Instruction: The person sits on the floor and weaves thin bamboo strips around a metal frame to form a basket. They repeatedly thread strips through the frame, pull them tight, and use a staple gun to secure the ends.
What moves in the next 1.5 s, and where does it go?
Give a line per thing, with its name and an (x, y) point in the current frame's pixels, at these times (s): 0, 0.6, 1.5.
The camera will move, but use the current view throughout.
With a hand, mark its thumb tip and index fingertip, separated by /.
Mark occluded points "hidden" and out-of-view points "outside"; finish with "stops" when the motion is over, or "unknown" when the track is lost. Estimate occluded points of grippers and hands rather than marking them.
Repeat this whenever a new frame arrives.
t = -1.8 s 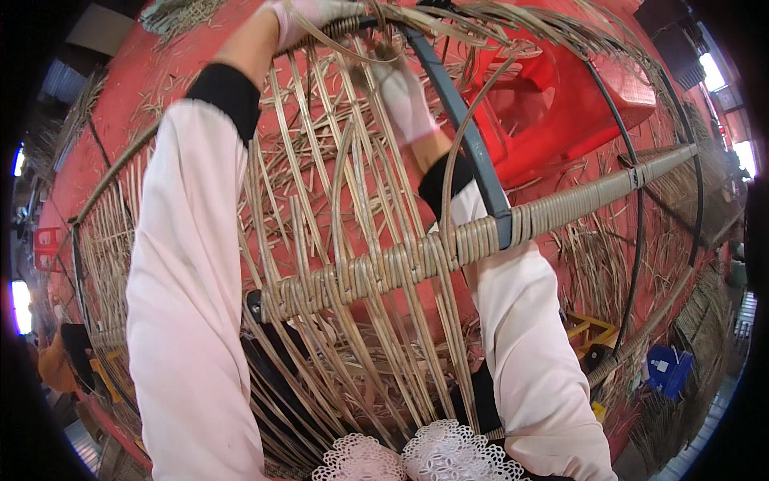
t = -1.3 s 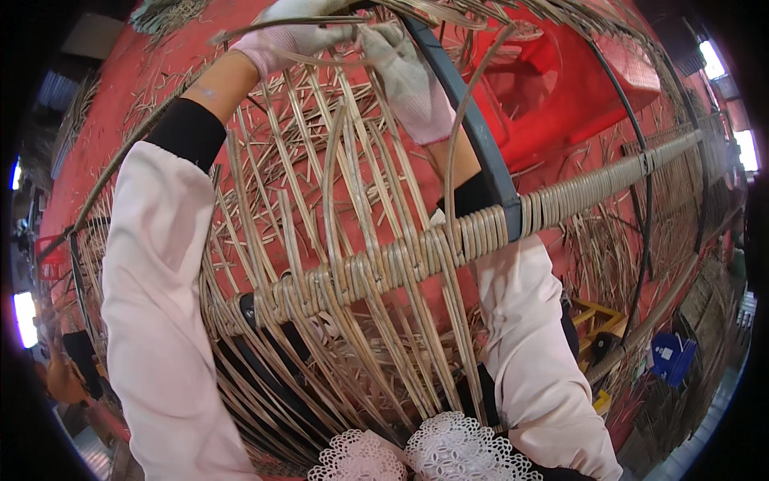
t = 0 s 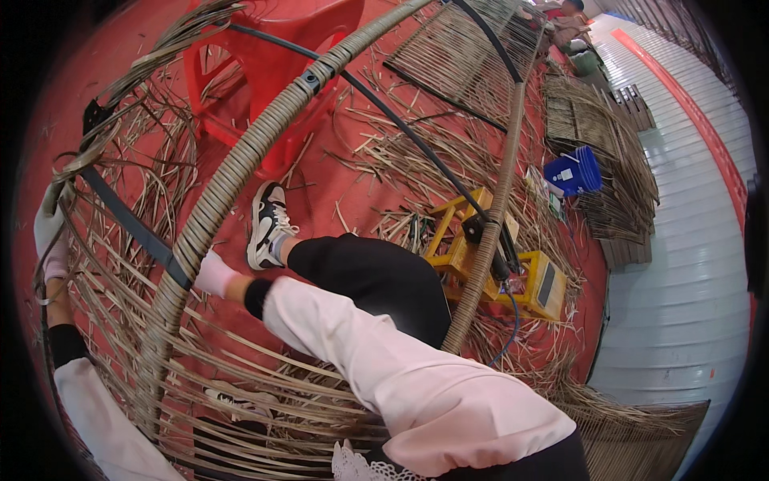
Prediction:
metal basket frame with woven strips: (180, 271) (161, 264) (155, 268)
long thin bamboo strip: (54, 240) (151, 189) (58, 226)
right hand: (170, 256)/(171, 259) (287, 178)/(279, 181) (386, 116)/(408, 106)

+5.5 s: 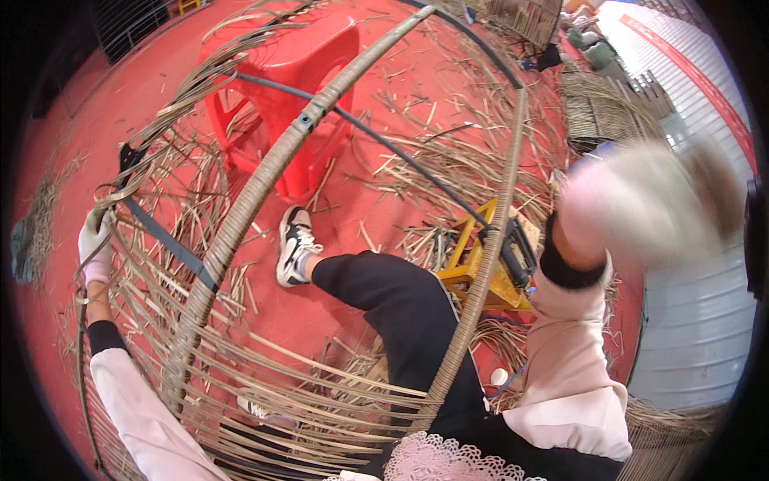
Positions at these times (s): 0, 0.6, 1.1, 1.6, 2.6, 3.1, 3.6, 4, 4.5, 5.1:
metal basket frame with woven strips: (210, 277) (199, 256) (240, 281) (248, 312) (271, 306) (190, 288) (212, 334) (218, 323) (227, 340) (192, 330)
long thin bamboo strip: (96, 247) (101, 243) (99, 240) (120, 263) (138, 244) (315, 336) (357, 349) (358, 347) (399, 375) (313, 329)
left hand: (105, 214)/(107, 208) (104, 213)/(104, 204) (113, 208)/(113, 201) (110, 207)/(112, 198) (114, 195)/(111, 193) outside/(400, 470) (445, 377)/(447, 372) (436, 368)/(440, 367) (404, 389)/(423, 388) (183, 311)/(185, 307)
right hand: (656, 128)/(680, 122) (586, 72)/(591, 65) (403, 286)/(399, 288) (143, 209)/(134, 201) (153, 199)/(148, 206) (399, 368)/(398, 364) (419, 372)/(417, 362) (419, 371)/(418, 361) (441, 383)/(429, 384) (228, 292)/(217, 272)

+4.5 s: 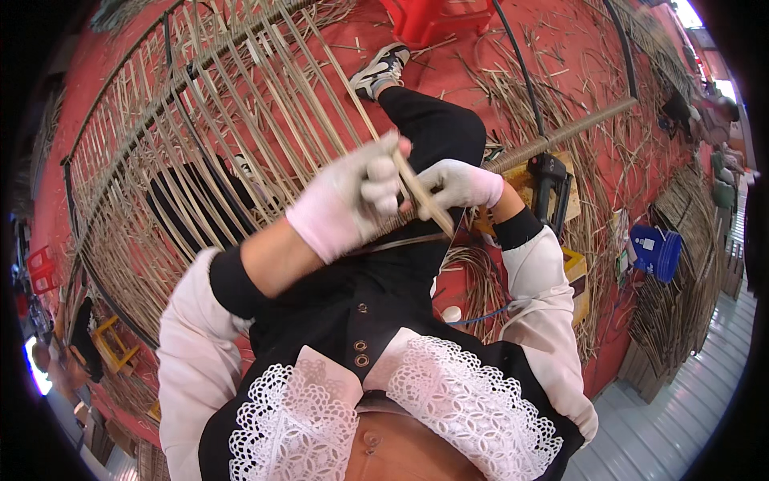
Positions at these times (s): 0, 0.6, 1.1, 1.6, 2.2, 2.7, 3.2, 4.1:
metal basket frame with woven strips: (288, 36) (264, 29) (269, 26) (279, 22) (309, 2) (302, 5) (289, 17) (305, 7)
long thin bamboo strip: (390, 150) (354, 78) (344, 76) (349, 79) (352, 105) (359, 108) (364, 95) (366, 110)
black pneumatic staple gun: (549, 186) (549, 186) (549, 186) (549, 186) (549, 186) (548, 188) (526, 60) (451, 12)
left hand: (387, 144)/(403, 159) (271, 10)/(272, 18) (317, 8)/outside (317, 7)/(302, 0) outside outside outside outside
right hand: (416, 207)/(404, 205) (318, 12)/(318, 3) outside (323, 32)/(323, 31) (541, 118)/(543, 116) (536, 201)/(545, 197) (541, 76)/(544, 87) (455, 34)/(467, 53)

